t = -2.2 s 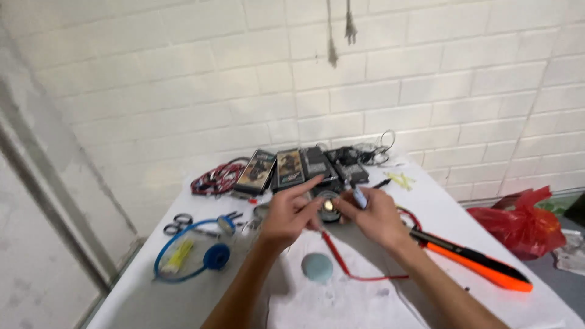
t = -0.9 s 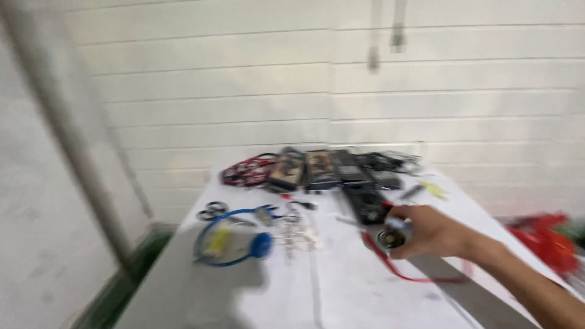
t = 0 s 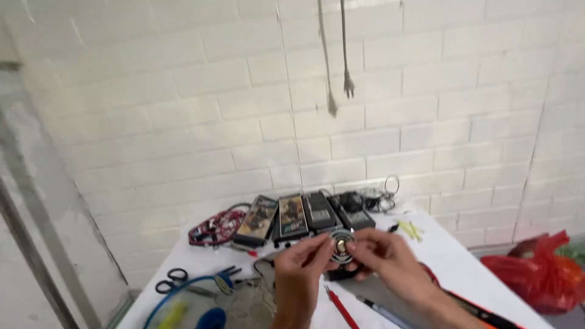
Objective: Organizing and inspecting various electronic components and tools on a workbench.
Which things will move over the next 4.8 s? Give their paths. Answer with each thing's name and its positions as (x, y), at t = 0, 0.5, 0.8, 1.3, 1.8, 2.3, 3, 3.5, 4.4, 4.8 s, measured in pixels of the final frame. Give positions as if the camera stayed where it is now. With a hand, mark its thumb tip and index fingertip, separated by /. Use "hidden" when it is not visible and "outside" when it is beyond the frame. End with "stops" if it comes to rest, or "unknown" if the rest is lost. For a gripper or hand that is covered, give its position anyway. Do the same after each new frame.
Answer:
round speaker driver: (342, 246) (349, 231) (348, 231) (347, 230) (344, 232) (342, 236) (346, 243) (351, 244) (345, 244) (353, 245)
pale teal speaker housing: (342, 246) (349, 230) (349, 231) (348, 229) (345, 231) (344, 236) (348, 242) (352, 244) (346, 243) (354, 247)
left hand: (328, 242)/(327, 232) (343, 245)/(336, 218) (344, 247)/(334, 215) (338, 240)/(337, 229) (334, 238)/(333, 227) (335, 243)/(335, 233) (337, 251)/(336, 238) (341, 250)/(343, 231) (339, 249)/(339, 230) (346, 254)/(346, 230)
right hand: (346, 246)/(343, 243) (354, 232)/(349, 226) (354, 231)/(351, 227) (351, 236)/(347, 226) (348, 240)/(344, 219) (347, 248)/(340, 226) (345, 247)/(341, 234) (348, 243)/(351, 241) (346, 244)/(340, 238) (356, 238)/(342, 238)

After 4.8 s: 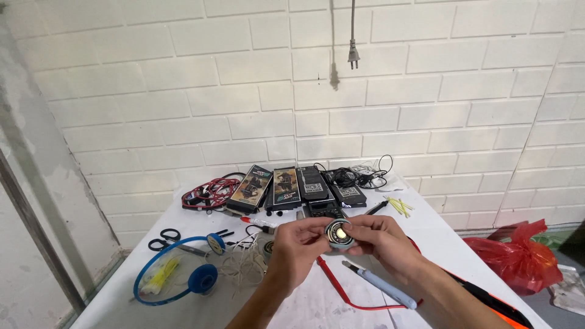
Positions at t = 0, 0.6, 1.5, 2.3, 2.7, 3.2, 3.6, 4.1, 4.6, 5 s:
round speaker driver: (340, 233) (337, 232) (320, 217) (321, 226) (318, 227) (316, 229) (317, 229) (317, 229) (316, 222) (325, 222)
pale teal speaker housing: (340, 235) (337, 232) (320, 217) (321, 226) (319, 228) (317, 231) (318, 232) (319, 232) (316, 222) (325, 222)
left hand: (332, 240)/(336, 220) (330, 236)/(328, 224) (309, 225)/(311, 204) (309, 227)/(310, 213) (307, 231)/(309, 216) (309, 237)/(309, 220) (308, 237)/(309, 221) (308, 233)/(309, 220) (304, 231)/(299, 210) (308, 230)/(308, 209)
right hand: (343, 228)/(331, 227) (336, 234)/(336, 215) (319, 215)/(320, 204) (322, 224)/(326, 214) (320, 223)/(323, 217) (317, 220)/(321, 218) (320, 215)/(323, 218) (321, 211)/(323, 219) (315, 224)/(318, 212) (326, 222)/(325, 215)

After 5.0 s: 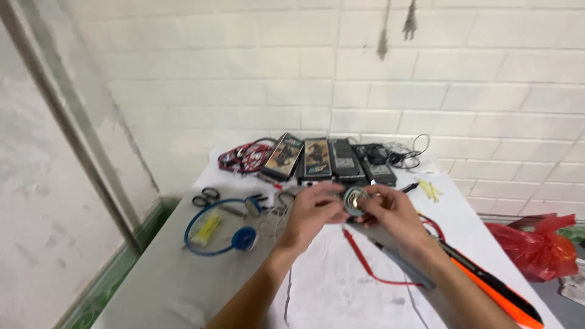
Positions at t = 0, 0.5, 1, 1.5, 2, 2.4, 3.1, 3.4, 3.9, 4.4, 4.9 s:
left hand: (342, 208)/(341, 187) (352, 213)/(349, 198) (346, 215)/(336, 190) (343, 212)/(326, 192) (349, 202)/(351, 195) (346, 205)/(348, 195) (347, 204)/(347, 204) (346, 204)/(348, 207) (342, 206)/(345, 205) (353, 205)/(355, 210) (348, 196)/(350, 198)

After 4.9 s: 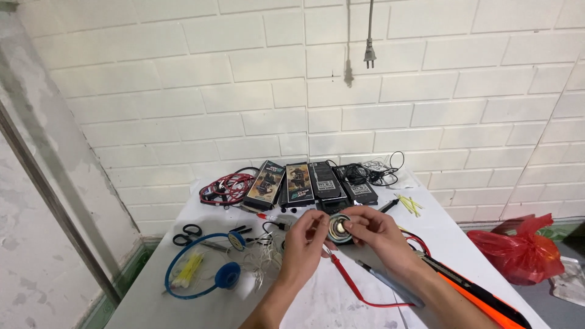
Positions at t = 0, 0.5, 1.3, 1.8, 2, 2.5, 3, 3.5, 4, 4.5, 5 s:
round speaker driver: (339, 228) (336, 223) (340, 229) (348, 228) (352, 220) (362, 227) (359, 233) (356, 235) (353, 241) (361, 233) (356, 235)
pale teal speaker housing: (339, 228) (336, 223) (338, 229) (330, 227) (322, 216) (338, 232) (336, 233) (337, 233) (336, 236) (339, 230) (337, 231)
left hand: (330, 220)/(333, 222) (324, 220)/(329, 219) (326, 222)/(330, 224) (323, 221)/(330, 223) (310, 212)/(320, 215) (331, 224)/(332, 221) (330, 231)/(327, 217) (325, 235)/(331, 219) (327, 235)/(336, 215) (335, 234)/(331, 218) (329, 236)/(331, 214)
right hand: (345, 224)/(339, 215) (341, 227)/(335, 218) (338, 232)/(337, 219) (344, 224)/(330, 211) (349, 215)/(334, 210) (342, 224)/(346, 237) (344, 233)/(350, 233) (348, 237)/(347, 229) (345, 242)/(342, 238) (346, 228)/(354, 231) (349, 234)/(351, 238)

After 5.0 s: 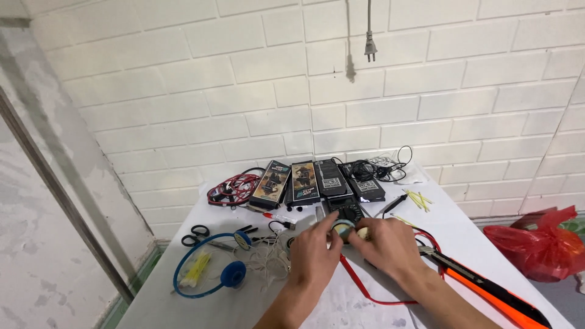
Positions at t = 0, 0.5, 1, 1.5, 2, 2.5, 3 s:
round speaker driver: (362, 233) (353, 248) (342, 266) (332, 281) stops
pale teal speaker housing: (343, 229) (328, 225) (305, 246) (321, 232) (343, 230) (345, 226) (314, 223)
left hand: (334, 234)/(336, 212) (324, 218)/(335, 215) (312, 209)/(317, 240) (317, 213)/(322, 195) (337, 228)/(334, 215) (352, 241)/(342, 216) (315, 229)/(323, 215)
right hand: (354, 232)/(357, 236) (361, 218)/(352, 210) (334, 284)/(329, 263) (337, 231)/(328, 248) (350, 230)/(343, 234) (350, 222)/(355, 239) (357, 270)/(368, 264)

